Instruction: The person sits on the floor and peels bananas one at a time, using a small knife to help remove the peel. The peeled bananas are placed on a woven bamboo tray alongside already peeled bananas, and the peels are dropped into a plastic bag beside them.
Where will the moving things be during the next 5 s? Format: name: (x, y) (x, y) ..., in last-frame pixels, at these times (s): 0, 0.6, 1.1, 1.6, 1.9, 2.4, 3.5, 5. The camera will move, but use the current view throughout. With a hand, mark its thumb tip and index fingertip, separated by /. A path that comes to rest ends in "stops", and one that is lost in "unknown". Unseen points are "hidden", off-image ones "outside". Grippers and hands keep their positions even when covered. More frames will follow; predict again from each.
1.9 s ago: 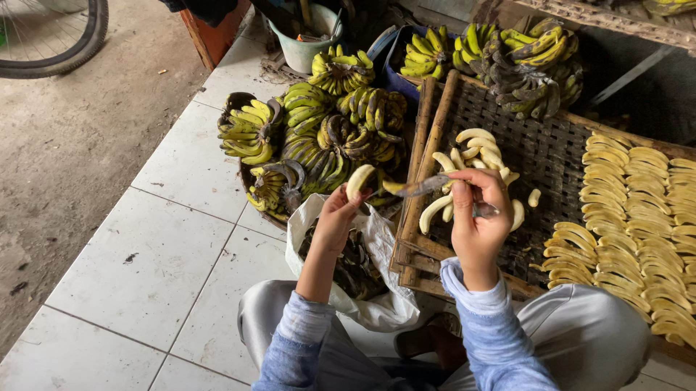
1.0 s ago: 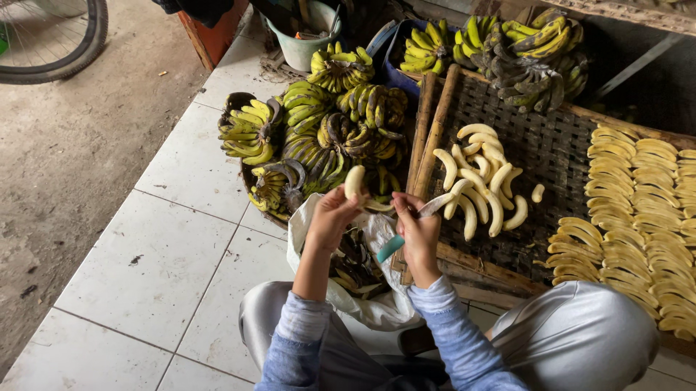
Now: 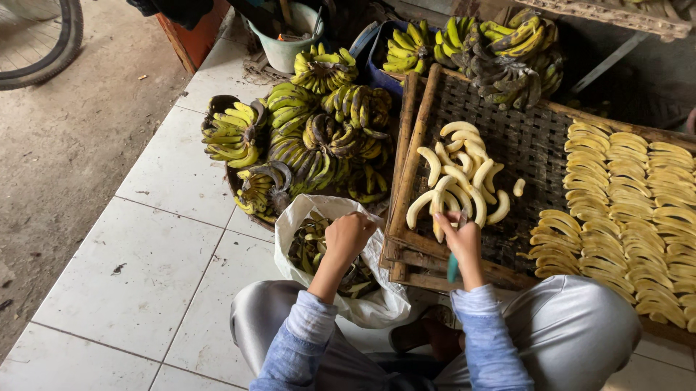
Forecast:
small knife with teal handle: (457, 244) (497, 238) (489, 229) (424, 225) (349, 173) (350, 171) (347, 179) (424, 115)
white plastic bag of peels: (339, 261) (339, 261) (338, 262) (343, 270) (344, 282) (347, 288) (343, 287) (338, 270)
bunch of blackened bananas: (329, 135) (329, 135) (329, 135) (329, 135) (329, 135) (329, 135) (333, 141) (389, 145)
left hand: (376, 225)/(367, 225) (370, 230)/(357, 209) (369, 248)/(353, 228) (307, 229)/(307, 199) (324, 251)/(324, 251) (333, 261)/(332, 259) (343, 264)/(341, 261) (345, 221)/(344, 217)
right hand: (438, 213)/(446, 211) (491, 212)/(494, 214) (472, 213)/(471, 216) (411, 213)/(404, 214) (332, 163)/(323, 170) (339, 154)/(333, 161) (339, 152)/(336, 162) (407, 131)/(404, 113)

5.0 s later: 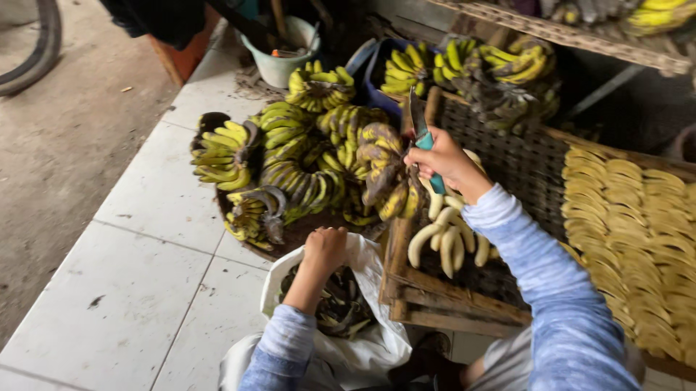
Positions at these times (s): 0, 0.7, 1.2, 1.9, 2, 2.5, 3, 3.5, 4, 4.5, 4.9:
small knife with teal handle: (424, 141) (426, 223) (427, 276) (444, 261) (472, 260) (440, 262) (403, 264) (362, 306) (411, 245) (359, 283) (388, 241)
bunch of blackened bananas: (389, 172) (468, 252) (451, 251) (454, 257) (463, 257) (480, 269) stops
small ripe banana: hidden hidden hidden (365, 203) (387, 206) (414, 263) (386, 267) (327, 232) (379, 238) (308, 216) (353, 230)
left hand: (341, 243)/(339, 239) (410, 235)/(408, 229) (441, 239)/(430, 222) (378, 211)/(363, 195) (394, 220)/(380, 195) (405, 278)/(407, 247) (383, 273)/(378, 247) (332, 238)/(328, 216) (379, 244)/(377, 223) (298, 215)/(305, 194) (344, 225)/(355, 214)
right hand: (407, 157)/(404, 138) (439, 273)/(445, 243) (427, 293)/(427, 253) (436, 266)/(446, 244) (455, 258)/(464, 235) (437, 277)/(440, 248) (403, 275)/(406, 255) (344, 297)/(344, 281) (383, 238)/(390, 224) (342, 275)/(341, 267) (364, 238)/(364, 236)

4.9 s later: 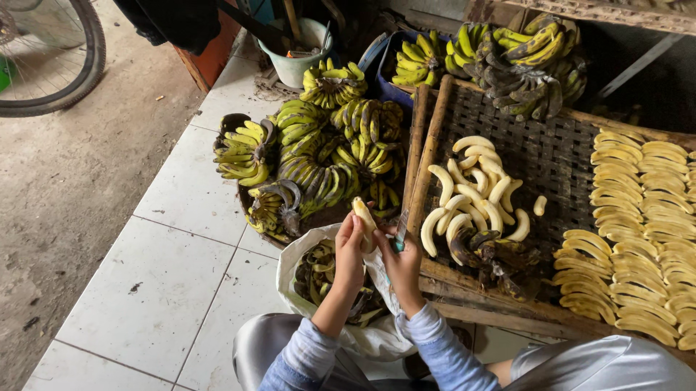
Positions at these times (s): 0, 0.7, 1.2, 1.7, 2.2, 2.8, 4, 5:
small knife with teal handle: (400, 231) (405, 249) (378, 272) (478, 223) (497, 255) (398, 265) (389, 226) (400, 225)
small ripe banana: (364, 220) (378, 225) (326, 207) (466, 214) stops
small ripe banana: hidden hidden hidden hidden (460, 252) (369, 242) (357, 217) (368, 219)
left hand: (356, 217)/(368, 206) (381, 229)/(377, 216) (331, 200)/(330, 194) (443, 264)/(442, 229) (461, 270)/(444, 254) (350, 212)/(370, 219) (353, 215)/(362, 215) (373, 223)/(369, 207)
right hand: (376, 228)/(376, 227) (399, 232)/(392, 241) (359, 270)/(361, 256) (458, 221)/(470, 222) (481, 248)/(484, 239) (404, 274)/(410, 249) (405, 238)/(405, 221) (378, 217)/(380, 209)

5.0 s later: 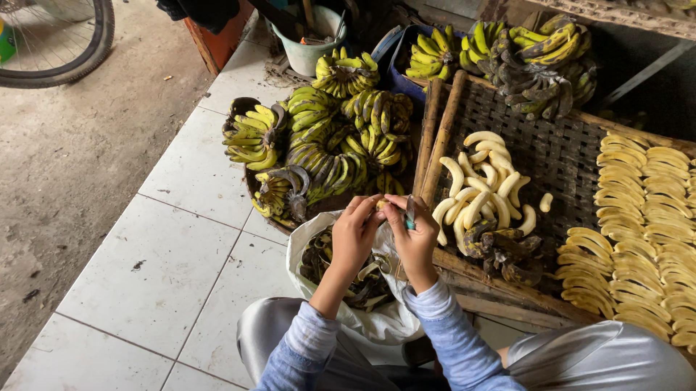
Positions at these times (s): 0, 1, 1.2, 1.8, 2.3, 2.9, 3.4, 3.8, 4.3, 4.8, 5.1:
small knife with teal handle: (410, 214) (382, 261) (398, 232) (405, 225) (398, 215) (388, 257) (479, 257) (564, 258) (513, 250) (455, 240) (416, 234)
bunch of blackened bananas: (507, 252) (507, 252) (507, 252) (507, 252) (507, 252) (507, 252) (489, 247) (499, 251) stops
small ripe banana: (378, 206) (345, 201) (361, 205) (373, 212) (369, 220) (347, 210) (443, 215) hidden hidden hidden hidden
small ripe banana: hidden hidden hidden hidden hidden hidden hidden (463, 248) (451, 241) (390, 209) (390, 233)
left hand: (383, 211)/(379, 196) (337, 195)/(342, 183) (354, 197)/(360, 186) (361, 201)/(372, 192) (361, 203)/(364, 198) (348, 192)/(344, 183) (451, 228)/(445, 207) (462, 266)/(465, 234) (456, 252)/(458, 232) (405, 221)/(400, 210) (392, 246)/(391, 223)
right hand: (389, 205)/(391, 197) (365, 233)/(363, 230) (382, 211)/(380, 206) (386, 217)/(385, 213) (387, 212)/(383, 213) (382, 253)/(380, 246) (499, 250)/(484, 225) (517, 241)/(514, 227) (464, 251)/(455, 240) (465, 242)/(480, 227) (423, 242)/(423, 213)

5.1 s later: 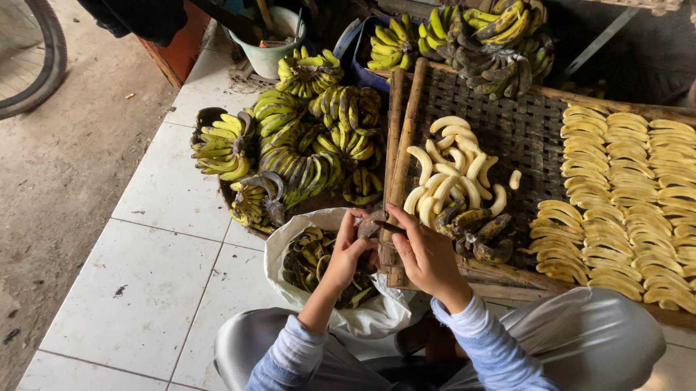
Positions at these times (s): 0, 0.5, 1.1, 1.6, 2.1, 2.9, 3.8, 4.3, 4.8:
small knife with teal handle: (389, 227) (379, 223) (400, 238) (378, 223) (375, 212) (388, 237) (381, 268) (483, 240) (500, 242)
small ripe banana: (368, 228) (366, 232) (331, 216) (326, 205) (342, 212) (351, 201) (336, 198) (445, 211) (435, 209)
left hand: (371, 241)/(367, 218) (371, 244)/(363, 226) (344, 214)/(340, 199) (317, 198)/(320, 181) (323, 201)/(340, 193) (347, 199)/(353, 184) (330, 189)/(326, 182) (446, 249)/(450, 216) (438, 272)/(455, 240)
right hand: (397, 234)/(393, 205) (385, 231)/(387, 216) (399, 207)/(394, 227) (361, 226)/(365, 217) (360, 212)/(359, 216) (391, 200)/(381, 207) (370, 269)/(368, 263) (472, 253)/(490, 238) (477, 249)/(486, 252)

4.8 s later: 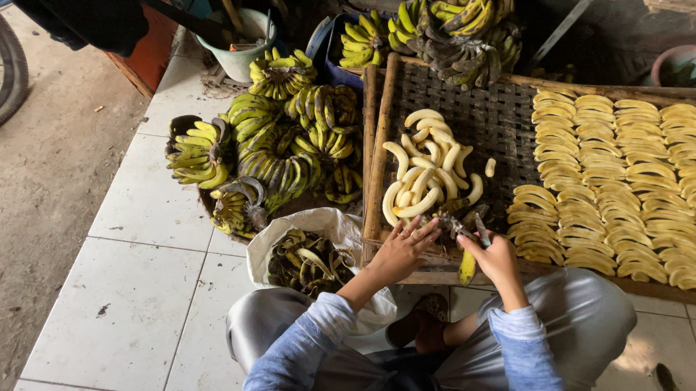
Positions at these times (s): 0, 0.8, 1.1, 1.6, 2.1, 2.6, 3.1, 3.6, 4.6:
small knife with teal handle: (482, 230) (456, 285) (469, 246) (439, 242) (431, 240) (433, 255) (432, 235) (517, 205) (411, 204)
bunch of blackened bananas: (459, 228) (453, 225) (443, 228) (434, 232) (430, 231) (427, 240) (427, 241) (489, 213) (472, 224)
yellow-green banana with dark patches: hidden hidden (414, 228) (404, 231) (393, 232) (390, 250) (393, 251) (379, 238) (340, 225)
left hand: (424, 264)/(438, 232) (455, 264)/(454, 237) (394, 210)/(417, 212) (424, 232)/(397, 222) (411, 235)/(391, 215) (406, 263)/(400, 246) (401, 247)/(399, 236) (388, 232)/(382, 229) (344, 237)/(337, 216)
right hand: (460, 239)/(469, 241) (468, 240)/(450, 250) (459, 247)/(461, 250) (425, 261)/(442, 238) (423, 258)/(435, 232) (428, 260)/(434, 239) (423, 244)/(432, 240) (499, 210)/(509, 214) (390, 196)/(396, 190)

